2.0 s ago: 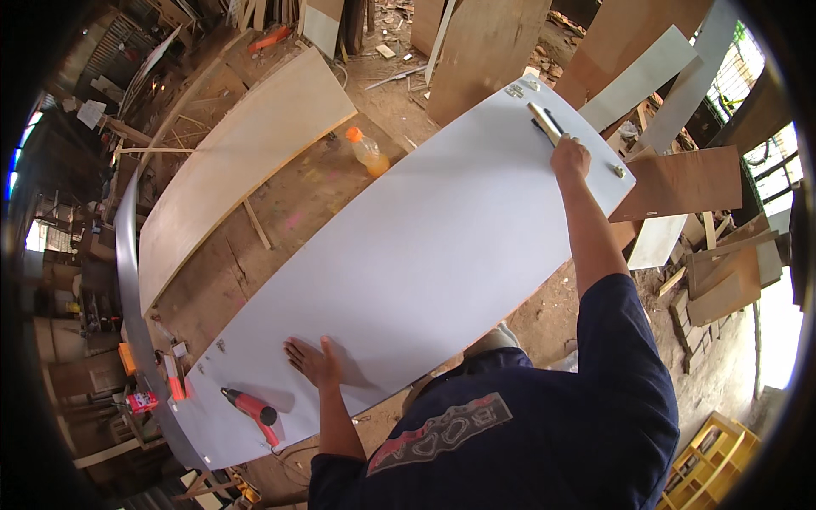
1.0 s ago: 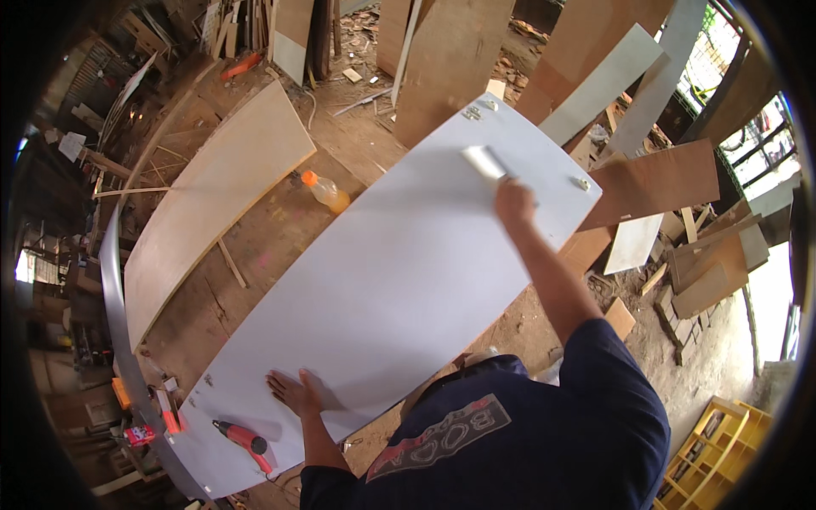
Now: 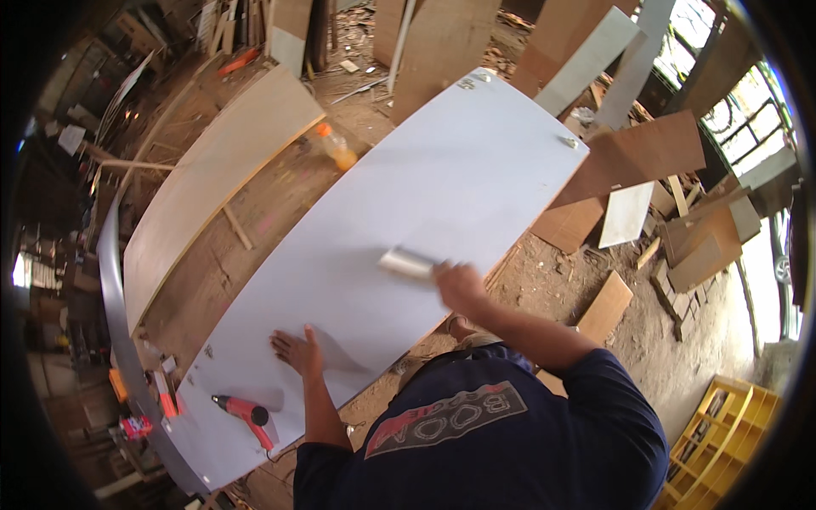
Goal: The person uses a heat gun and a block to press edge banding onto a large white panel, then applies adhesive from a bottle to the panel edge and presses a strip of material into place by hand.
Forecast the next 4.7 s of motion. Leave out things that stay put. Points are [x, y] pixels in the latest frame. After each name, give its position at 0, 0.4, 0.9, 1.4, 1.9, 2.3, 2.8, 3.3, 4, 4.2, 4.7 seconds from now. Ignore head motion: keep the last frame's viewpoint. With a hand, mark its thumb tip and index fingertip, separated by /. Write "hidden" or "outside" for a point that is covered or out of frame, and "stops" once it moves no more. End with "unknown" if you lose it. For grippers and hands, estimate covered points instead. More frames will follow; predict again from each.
wooden block with dark cloth: [411, 264] [397, 276] [357, 224] [269, 230] stops
red heat gun: [245, 411] [245, 411] [245, 411] [245, 411] [247, 405] [256, 476] outside [196, 504] [186, 475] [185, 477] [186, 485]
left hand: [306, 327]/[273, 333] [322, 375]/[292, 376] [341, 397]/[309, 408] [329, 409]/[310, 407] [275, 413]/[261, 413] [282, 475]/[270, 475] outside [205, 502]/[210, 501] [191, 473]/[205, 477] [190, 476]/[205, 480] [230, 472]/[237, 480]
right hand: [445, 284]/[443, 270] [423, 285]/[424, 263] [368, 227]/[375, 216] [336, 296]/[317, 275] [334, 278]/[333, 249] [322, 283]/[334, 249] [262, 318]/[268, 291] [252, 396]/[256, 387] [303, 487]/[311, 489] [301, 476]/[309, 478] [336, 411]/[350, 407]

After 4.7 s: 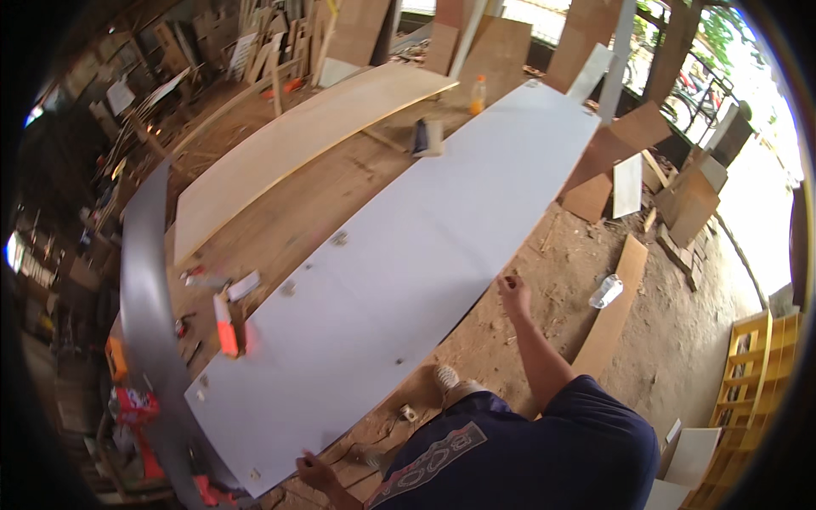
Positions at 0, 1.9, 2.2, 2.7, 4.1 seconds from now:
large white laminated panel: [402, 268] [419, 257] [435, 277] [414, 231] [416, 239]
left hand: [304, 451]/[312, 465] [464, 307]/[465, 309] [496, 313]/[496, 314] [443, 212]/[442, 227] [485, 178]/[468, 168]
right hand: [498, 278]/[505, 280] [556, 186]/[551, 194] [598, 179]/[591, 183] [579, 97]/[573, 103] [492, 143]/[481, 132]

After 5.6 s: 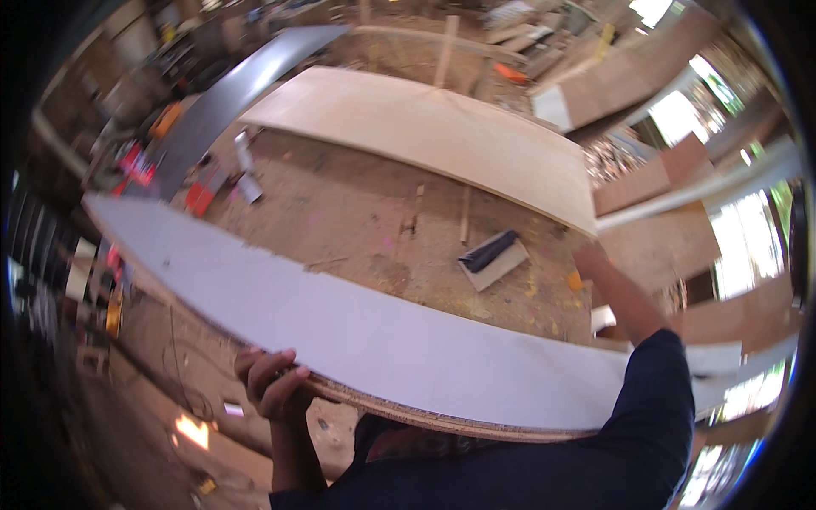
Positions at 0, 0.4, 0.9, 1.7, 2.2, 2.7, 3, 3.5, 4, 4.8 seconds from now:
large white laminated panel: [389, 351] [308, 323] [332, 273] [349, 273] [332, 273] [329, 274] [324, 267] [333, 267] stops
plastic adhesive bottle with orange cap: [579, 275] [573, 288] outside [420, 124] [351, 133] [322, 122] [336, 135] [347, 132] [325, 145] [324, 145]
left hand: [313, 365]/[302, 373] [348, 352]/[322, 332] [372, 305]/[333, 267] [344, 242]/[334, 232] [337, 240]/[325, 227] [337, 239]/[316, 226] [341, 236]/[322, 221] [350, 233]/[318, 215] [346, 239]/[321, 221] [345, 240]/[325, 224]
right hand: [586, 275]/[584, 264] [582, 291]/[580, 275] [684, 35]/outside [464, 68]/[451, 55] [465, 72]/[433, 90] [424, 21]/[402, 58] [433, 34]/[406, 68] [454, 44]/[417, 74] stops

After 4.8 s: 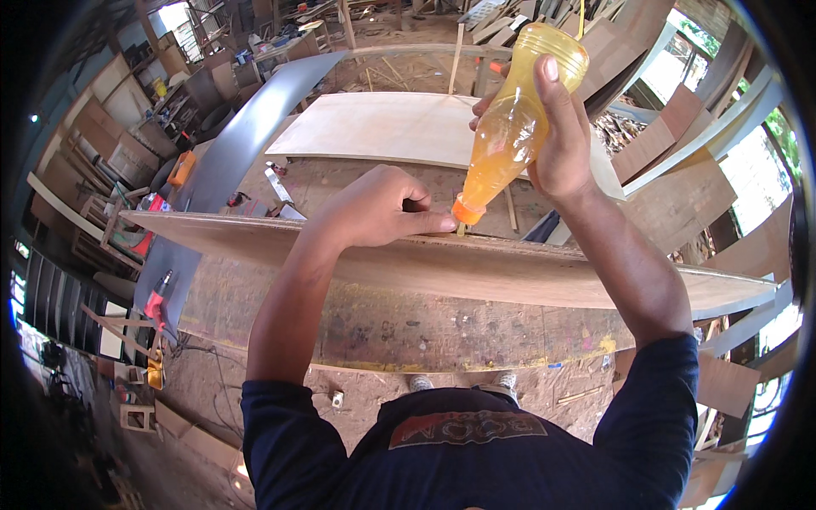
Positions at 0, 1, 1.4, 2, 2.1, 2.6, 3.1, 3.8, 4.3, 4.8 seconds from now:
plastic adhesive bottle with orange cap: [520, 121] [542, 114] [544, 112] [547, 117] [547, 119] [549, 120] [549, 120] [529, 123] [516, 124] [507, 128]
left hand: [448, 231]/[416, 224] [448, 225]/[408, 222] [448, 225]/[402, 222] [446, 230]/[404, 226] [447, 231]/[403, 226] [446, 233]/[400, 230] [447, 231]/[405, 228] [439, 221]/[409, 221] stops
right hand: [548, 55]/[495, 76] [584, 51]/[521, 60] [587, 51]/[523, 58] [588, 56]/[523, 61] [589, 57]/[523, 63] [589, 61]/[521, 75] [587, 60]/[523, 66] [575, 61]/[506, 77] [553, 65]/[491, 83] [550, 73]/[482, 92]

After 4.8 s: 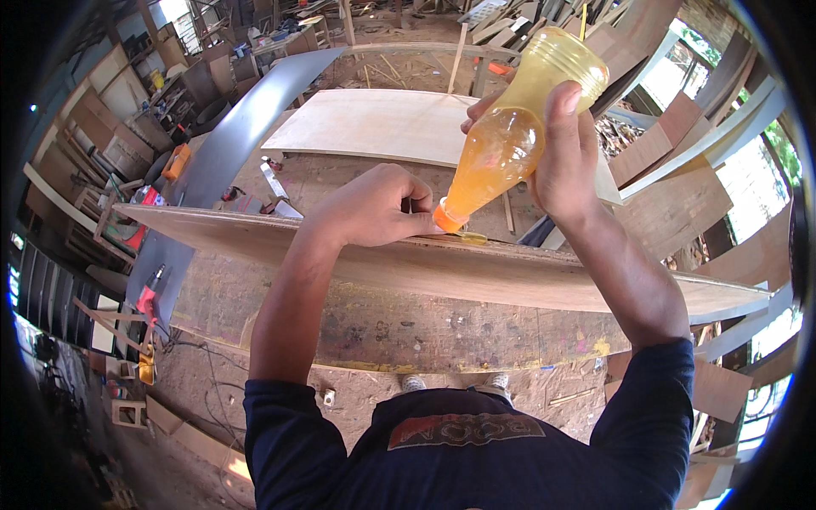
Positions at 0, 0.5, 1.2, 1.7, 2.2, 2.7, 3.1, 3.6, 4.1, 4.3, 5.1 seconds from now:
large white laminated panel: [433, 268] [433, 269] [431, 266] [426, 302] [414, 324] [397, 331] [401, 329] [425, 309] [428, 305] [438, 288] [443, 277]
plastic adhesive bottle with orange cap: [516, 131] [515, 134] [505, 119] [693, 109] [559, 243] [536, 262] [517, 263] stops
left hand: [439, 229]/[414, 222] [432, 224]/[414, 223] [432, 211]/[406, 214] [422, 334]/[419, 289] [409, 396]/[410, 349] [406, 407]/[406, 367] [407, 404]/[407, 363] [422, 351]/[419, 308] [419, 335]/[423, 295] [424, 317]/[421, 281] [429, 294]/[434, 265]
right hand: [567, 80]/[493, 94] [576, 100]/[491, 72] [472, 157]/[479, 95] [671, 132]/[677, 61] [553, 261]/[548, 247] [520, 280]/[522, 276] [483, 307]/[475, 293] [521, 386]/[460, 333] [553, 348]/[485, 308] [544, 331]/[490, 288] [538, 307]/[487, 263]

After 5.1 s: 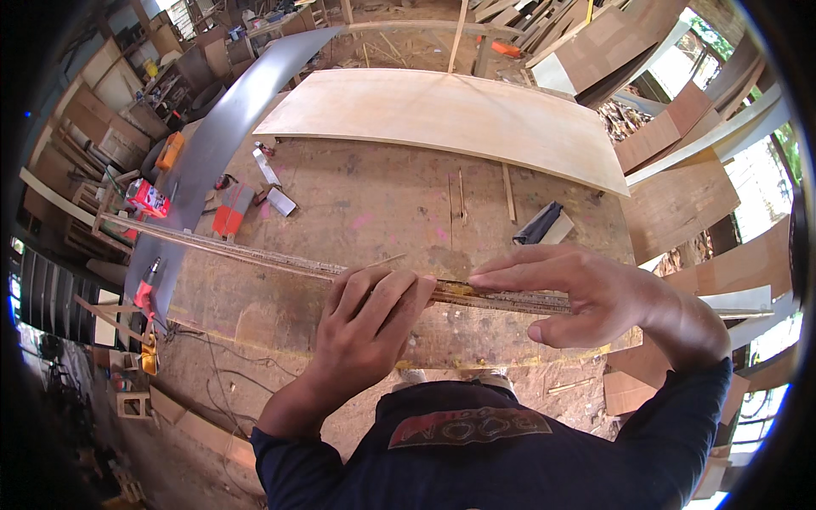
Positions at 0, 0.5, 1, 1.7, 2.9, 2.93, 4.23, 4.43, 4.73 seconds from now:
left hand: [418, 309]/[424, 278] [407, 315]/[424, 282] [402, 318]/[422, 285] [407, 317]/[425, 281] [411, 314]/[425, 287] [412, 314]/[425, 287] [416, 305]/[427, 279] stops
right hand: [537, 331]/[483, 280] [522, 347]/[470, 274] [542, 339]/[490, 260] [536, 343]/[480, 282] [507, 345]/[446, 304] [508, 343]/[446, 303] [514, 332]/[470, 272] [529, 321]/[474, 267] [523, 339]/[472, 301]

